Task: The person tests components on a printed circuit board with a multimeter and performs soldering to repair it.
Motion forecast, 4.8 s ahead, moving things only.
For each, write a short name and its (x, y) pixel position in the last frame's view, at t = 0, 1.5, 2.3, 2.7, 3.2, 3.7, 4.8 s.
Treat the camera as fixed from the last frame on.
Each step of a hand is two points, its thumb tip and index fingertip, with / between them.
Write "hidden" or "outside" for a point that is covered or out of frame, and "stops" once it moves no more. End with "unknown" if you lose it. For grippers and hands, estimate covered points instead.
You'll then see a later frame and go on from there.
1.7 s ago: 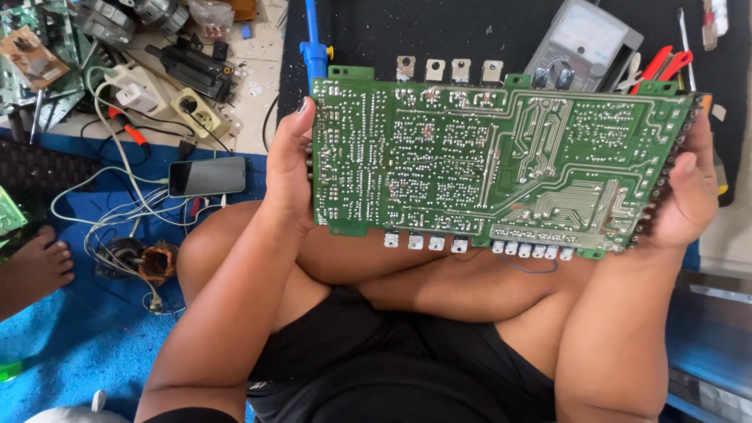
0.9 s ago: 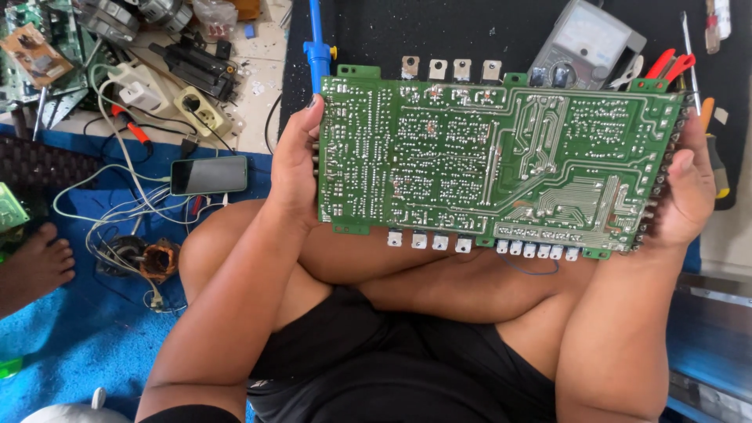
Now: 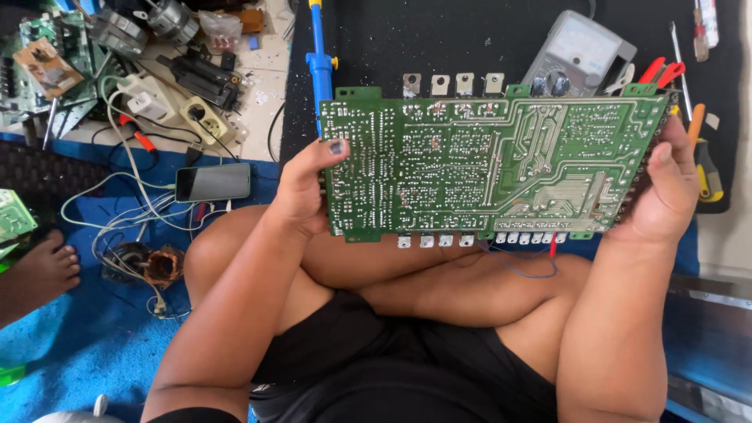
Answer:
green printed circuit board: (488, 167) (399, 109) (435, 143) (430, 130) stops
blue solder wire spool: hidden (525, 156) (539, 146) (531, 144) (545, 132) (570, 117) (552, 141)
left hand: (336, 149)/(363, 138) (351, 151)/(358, 135) (431, 268)/(436, 254) (453, 314)/(464, 292) (352, 241)/(327, 236) (355, 266)/(322, 250) (262, 61)/(262, 66)
right hand: (660, 152)/(666, 120) (553, 186)/(565, 155) (552, 177)/(562, 149) (538, 187)/(555, 148) (529, 174)/(555, 142) (546, 178)/(585, 144) (522, 144)/(550, 104)

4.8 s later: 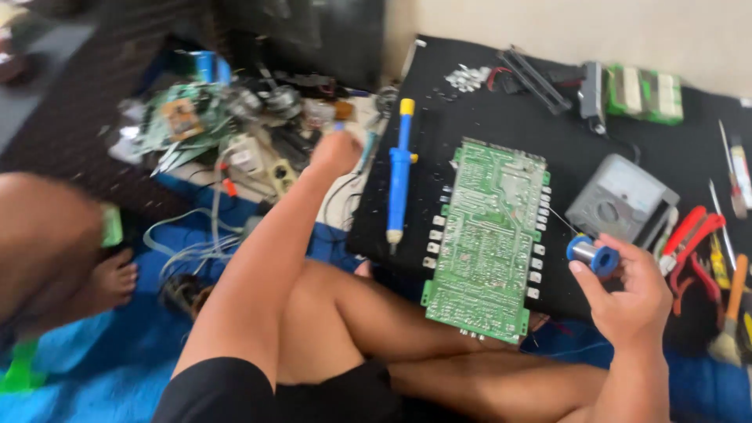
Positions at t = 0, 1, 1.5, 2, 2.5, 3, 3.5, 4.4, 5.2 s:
blue solder wire spool: (592, 256) (571, 265) (548, 242) (548, 242) (530, 249) (476, 209) (422, 259) (401, 207) (402, 232)
light blue soldering iron: (371, 139) (340, 108) (311, 80) (644, 293) outside (716, 300) (537, 239) (549, 246) (541, 262)
left hand: (354, 152)/(351, 155) (353, 156)/(343, 163) (308, 140)/(314, 133) (565, 354)/(570, 340) (585, 302)/(602, 262) (535, 242)/(552, 214) (471, 277)/(477, 239) (418, 198)/(405, 169) (423, 198)/(412, 175)
right hand: (579, 269)/(606, 242) (571, 269)/(587, 233) (604, 254)/(633, 233) (573, 317)/(612, 323) outside (733, 340)/(706, 310) (483, 278)/(516, 267) (567, 281)/(574, 252) (554, 282)/(564, 265)

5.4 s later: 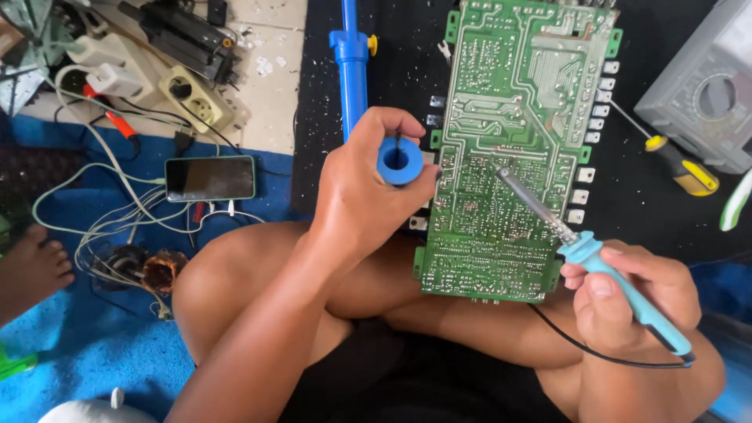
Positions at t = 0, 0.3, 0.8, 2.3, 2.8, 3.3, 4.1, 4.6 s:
blue solder wire spool: (398, 161) (406, 168) (413, 158) (420, 158) (420, 159) (416, 157) (421, 159) (416, 153)
light blue soldering iron: (582, 249) (574, 249) (561, 241) (556, 237) (555, 237) (555, 235) (557, 236) (565, 239)
right hand: (601, 283)/(618, 260) (593, 279)/(607, 259) (578, 272)/(596, 250) (582, 262)/(585, 244) (580, 262)/(584, 244) (579, 262)/(584, 245) (583, 262)/(587, 246) (594, 265)/(597, 249)

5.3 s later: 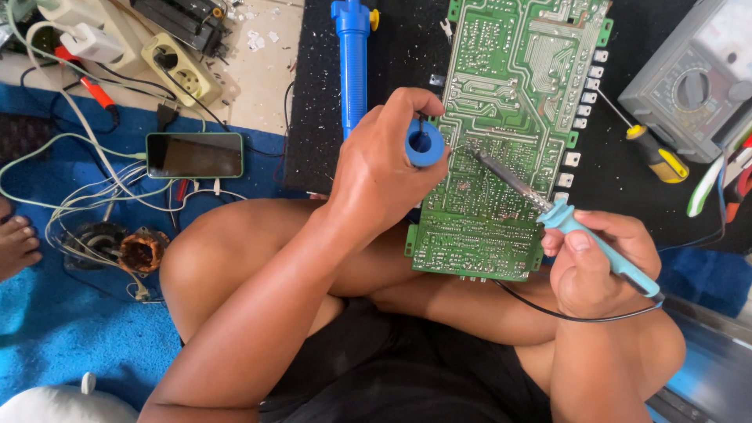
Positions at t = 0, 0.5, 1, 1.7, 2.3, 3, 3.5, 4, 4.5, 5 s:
blue solder wire spool: (423, 143) (426, 144) (427, 145) (426, 144) (432, 150) (434, 152) (434, 152) (433, 150) (431, 152) (229, 92)
light blue soldering iron: (558, 215) (556, 216) (556, 217) (567, 222) (560, 222) (557, 221) (557, 220) (557, 219) (571, 223) (612, 244)
left hand: (440, 158)/(434, 112) (441, 158)/(436, 112) (442, 157)/(437, 114) (443, 156)/(436, 110) (446, 159)/(443, 114) (445, 160)/(444, 115) (446, 160)/(445, 114) (445, 159)/(443, 114) (445, 159)/(442, 113) (293, 69)/(207, 32)
right hand: (584, 240)/(587, 224) (581, 239)/(586, 225) (580, 241)/(585, 227) (595, 248)/(599, 234) (589, 245)/(593, 232) (584, 243)/(587, 230) (583, 241)/(586, 229) (584, 241)/(586, 228) (599, 249)/(602, 233) (644, 282)/(646, 262)

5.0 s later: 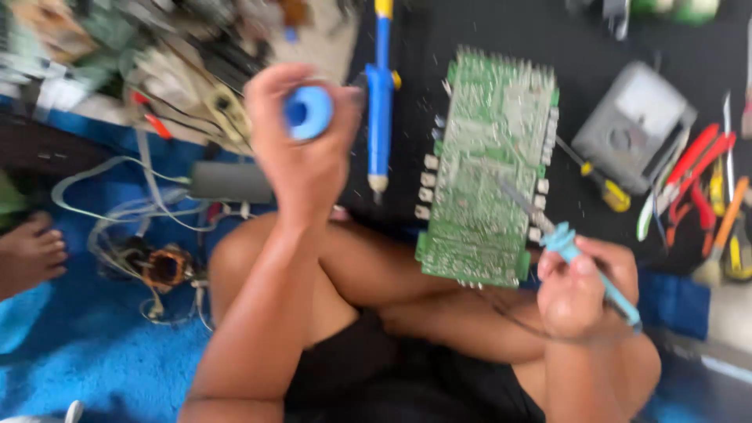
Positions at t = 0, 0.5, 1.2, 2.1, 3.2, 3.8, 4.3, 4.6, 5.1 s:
blue solder wire spool: (305, 113) (167, 120) (373, 165) (411, 169) (416, 176) (417, 177) (416, 176) (403, 155) (416, 132)
light blue soldering iron: (560, 241) (472, 220) (608, 251) (554, 225) (524, 222) stops
left hand: (343, 104)/(303, 79) (166, 101)/(114, 110) (395, 179)/(378, 141) (430, 171)/(437, 128) (428, 181)/(436, 133) (427, 180)/(437, 133) (430, 177)/(435, 132) (425, 155)/(418, 111) (416, 145)/(423, 96)
right hand: (586, 267)/(586, 252) (491, 243)/(483, 236) (624, 272)/(636, 265) (580, 245)/(579, 229) (551, 239)/(547, 228) stops

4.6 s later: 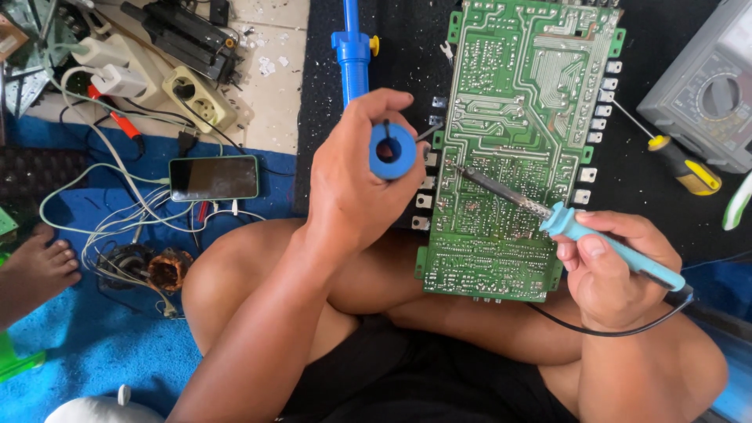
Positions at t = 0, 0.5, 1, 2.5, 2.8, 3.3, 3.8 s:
blue solder wire spool: (391, 150) (407, 117) (403, 97) (418, 107) stops
light blue soldering iron: (560, 220) (561, 223) (556, 219) (694, 272) (716, 286) (724, 303) (732, 376)
blue desoldering pump with yellow cap: (353, 51) (353, 51) (353, 51) (306, 116) (322, 145) (322, 161) (492, 351)
left hand: (418, 154)/(399, 98) (405, 139)/(403, 76) (400, 117)/(391, 67) (312, 156)/(326, 103) (331, 173)/(344, 160) (343, 198)/(344, 164) outside/(495, 354)
right hand: (595, 245)/(589, 228) (596, 247)/(591, 232) (591, 241)/(585, 225) (716, 304)/(726, 290) (739, 317)/(747, 300) outside outside

